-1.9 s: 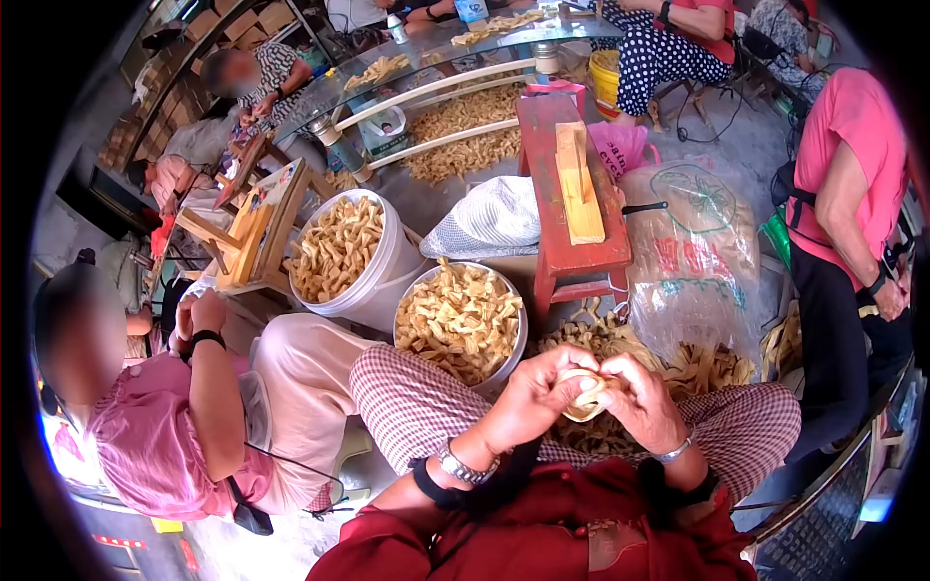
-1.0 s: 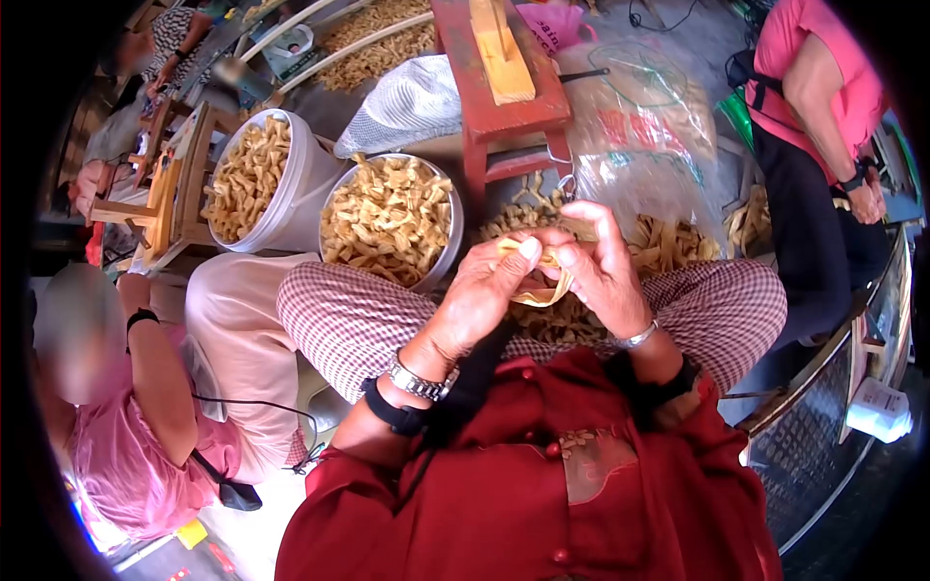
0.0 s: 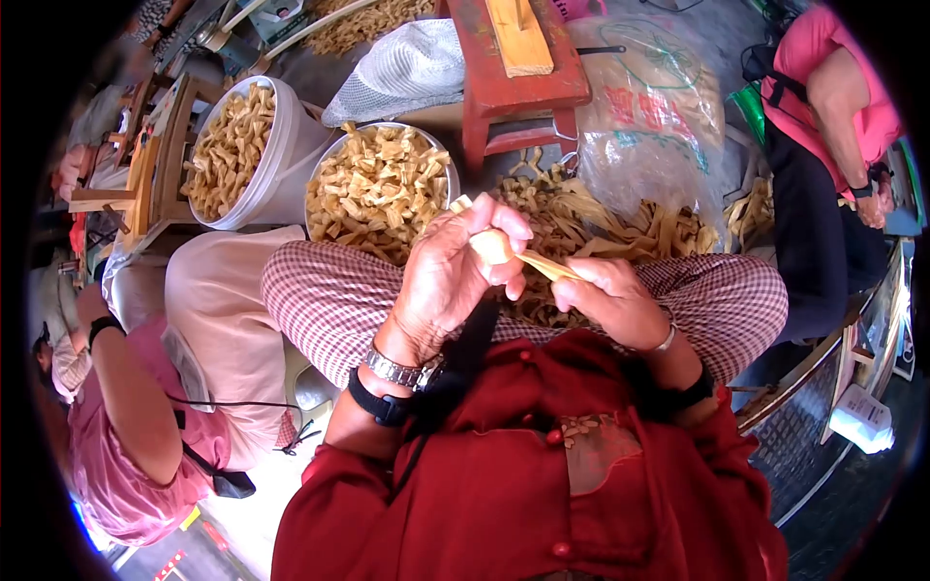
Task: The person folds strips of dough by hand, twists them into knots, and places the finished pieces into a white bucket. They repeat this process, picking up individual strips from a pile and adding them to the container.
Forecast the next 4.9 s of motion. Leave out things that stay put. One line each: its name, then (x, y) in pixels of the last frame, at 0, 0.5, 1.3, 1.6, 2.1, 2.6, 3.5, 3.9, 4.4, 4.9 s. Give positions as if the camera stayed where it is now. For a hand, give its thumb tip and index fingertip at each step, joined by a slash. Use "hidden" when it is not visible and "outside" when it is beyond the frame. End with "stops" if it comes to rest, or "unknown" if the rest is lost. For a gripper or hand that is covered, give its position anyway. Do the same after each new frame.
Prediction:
long tan dough strip: (535, 263) (541, 242) (526, 59) outside (563, 22) (577, 225) (541, 293) (587, 296) (599, 291) (617, 282)
left hand: (473, 196)/(519, 228) (529, 212)/(529, 220) (482, 39)/(486, 37) outside (503, 26)/(493, 43) (552, 191)/(574, 227) (536, 274)/(530, 259) (587, 310)/(615, 234) (615, 302)/(630, 216) (556, 226)/(616, 270)
right hand: (556, 286)/(565, 302) (565, 272)/(574, 277) (578, 69)/(594, 86) outside (587, 47)/(583, 51) (443, 351)/(446, 344) (559, 274)/(563, 253) (629, 269)/(607, 259) (635, 254)/(602, 242) (676, 245)/(653, 236)

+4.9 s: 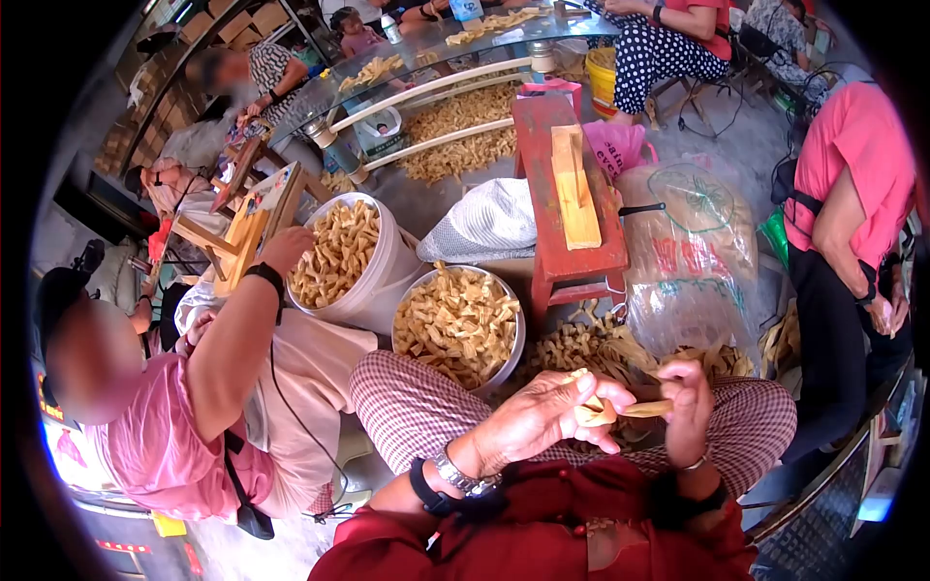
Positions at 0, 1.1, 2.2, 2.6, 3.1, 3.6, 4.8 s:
long tan dough strip: (628, 411) (581, 221) (609, 373) (619, 364) (605, 402) (611, 408) (583, 344)
left hand: (583, 373)/(624, 402) (551, 199)/(558, 215) (585, 351)/(600, 370) (606, 361)/(609, 358) (622, 399)/(606, 373) (616, 417)/(629, 371) (553, 320)/(560, 311)
right hand: (677, 383)/(663, 377) (621, 228)/(631, 239) (510, 448)/(510, 435) (638, 364)/(638, 352) (618, 389)/(616, 403) (635, 383)/(622, 382) (609, 358)/(612, 370)

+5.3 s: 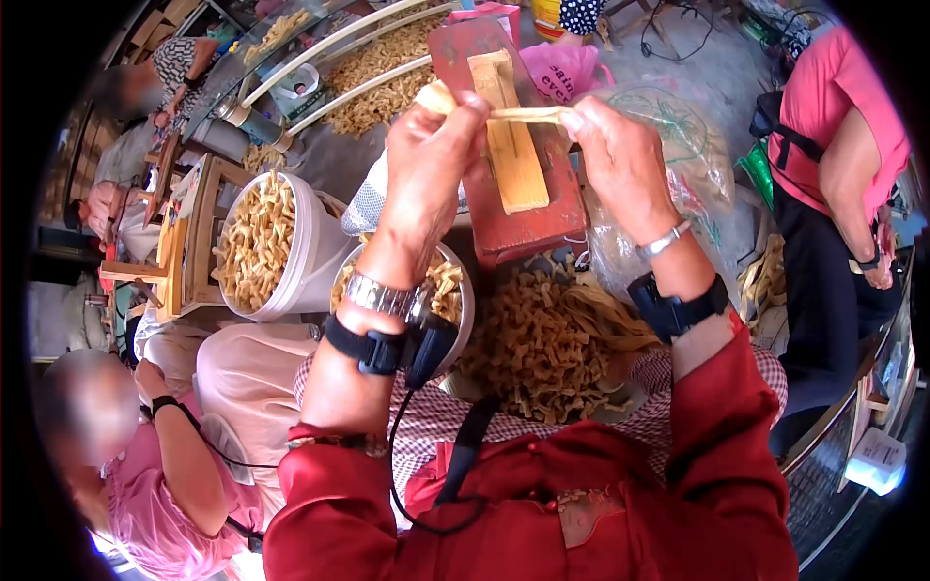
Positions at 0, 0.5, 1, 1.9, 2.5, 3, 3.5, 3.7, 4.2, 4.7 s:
long tan dough strip: (523, 115) (514, 294) (575, 385) (535, 457) (560, 432) (551, 416) (552, 384) (550, 377) (535, 402) (532, 393)
left hand: (484, 99)/(488, 107) (510, 302)/(502, 295) (579, 356)/(595, 387) (539, 459)/(541, 425) (583, 460)/(589, 367) (533, 379)/(586, 398) (487, 339)/(536, 360) (493, 332)/(541, 353) (480, 338)/(526, 360) (509, 363)/(527, 383)
right hand: (567, 115)/(580, 128) (532, 297)/(545, 299) (444, 506)/(463, 496) (559, 451)/(562, 433) (588, 409)/(572, 402) (615, 384)/(599, 376) (600, 373)/(616, 385) (589, 381)/(597, 379) (574, 422)/(577, 431) (563, 410)/(567, 407)

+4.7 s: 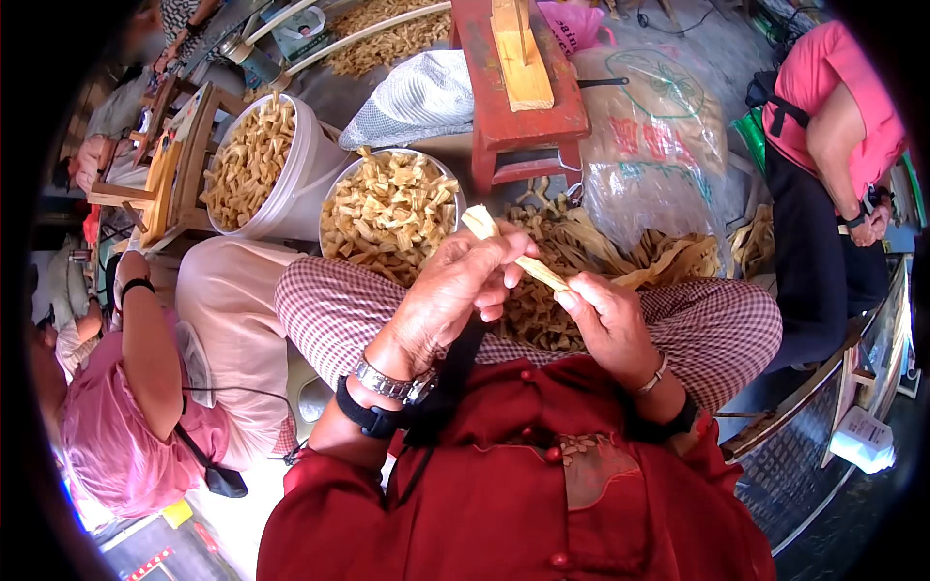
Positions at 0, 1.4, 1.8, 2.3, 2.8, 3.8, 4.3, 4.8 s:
long tan dough strip: (535, 269) (560, 96) (579, 261) (642, 227) (614, 228) (564, 285) (562, 247) (514, 232)
left hand: (515, 221)/(530, 255) (525, 92)/(512, 123) (562, 209)/(583, 256) (622, 258)/(620, 257) (608, 210)/(613, 194) (565, 216)/(614, 253) (525, 196)/(556, 224) (485, 201)/(490, 196)
right hand: (565, 294)/(568, 297) (578, 113)/(580, 123) (451, 348)/(457, 332) (660, 240)/(653, 252) (624, 221)/(632, 200) (601, 255)/(609, 225) (604, 260)/(611, 261) (553, 258)/(556, 276)

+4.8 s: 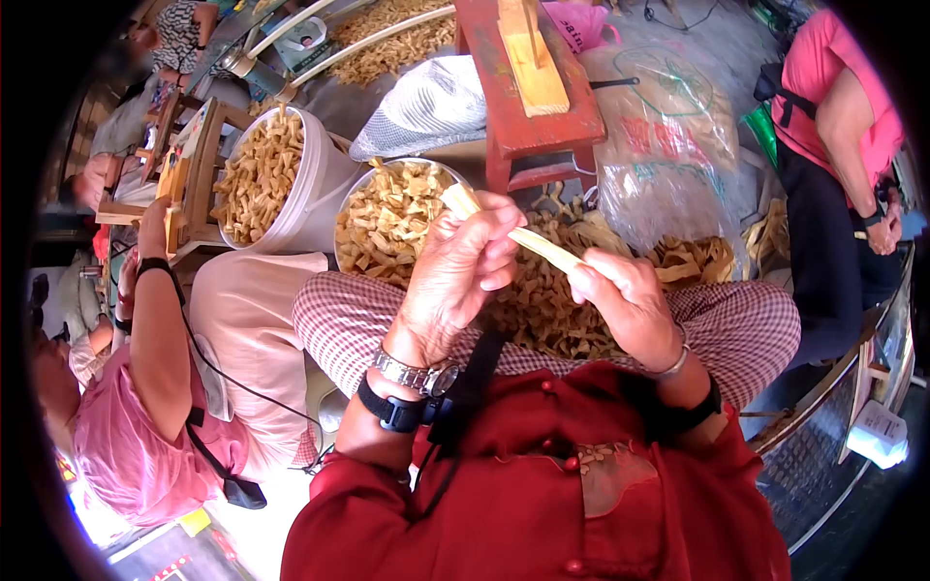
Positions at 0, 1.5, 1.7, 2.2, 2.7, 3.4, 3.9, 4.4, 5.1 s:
long tan dough strip: (538, 245) (614, 278) (568, 298) (664, 219) (594, 314) (573, 333) (566, 240) (531, 186) (564, 72)
left hand: (507, 214)/(511, 210) (615, 244)/(624, 296) (627, 200)/(628, 231) (683, 240)/(650, 222) (599, 306)/(599, 244) (580, 277)/(618, 294) (536, 207)/(550, 223) (484, 139)/(487, 149) (504, 47)/(499, 68)
right hand: (577, 271)/(580, 288) (482, 383)/(478, 372) (486, 418)/(504, 409) (695, 201)/(665, 228) (622, 308)/(614, 277) (630, 285)/(629, 268) (623, 257)/(620, 261) (576, 199)/(581, 218) (590, 83)/(587, 84)

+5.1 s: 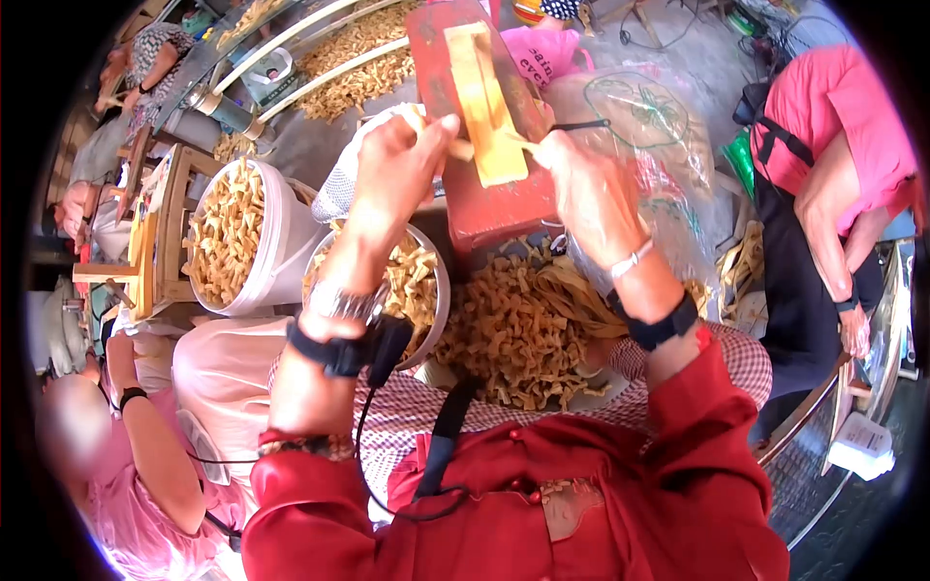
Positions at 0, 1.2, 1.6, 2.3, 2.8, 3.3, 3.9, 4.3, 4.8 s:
long tan dough strip: (523, 144) (525, 394) (519, 467) (538, 455) (561, 385) (507, 359) (496, 80) (509, 193) (536, 388)
left hand: (454, 121)/(450, 144) (535, 460)/(509, 446) (509, 501)/(471, 405) (531, 443)/(555, 377) (487, 350)/(545, 345) (496, 334)/(497, 330) (454, 72)/(458, 85) (500, 219)/(493, 230) (526, 352)/(551, 382)
right hand: (553, 156)/(549, 156) (518, 438)/(534, 420) (521, 485)/(545, 450) (563, 416)/(568, 376) (589, 386)/(599, 379) (534, 375)/(535, 376) (546, 83)/(555, 88) (531, 208)/(530, 207) (416, 517)/(421, 508)

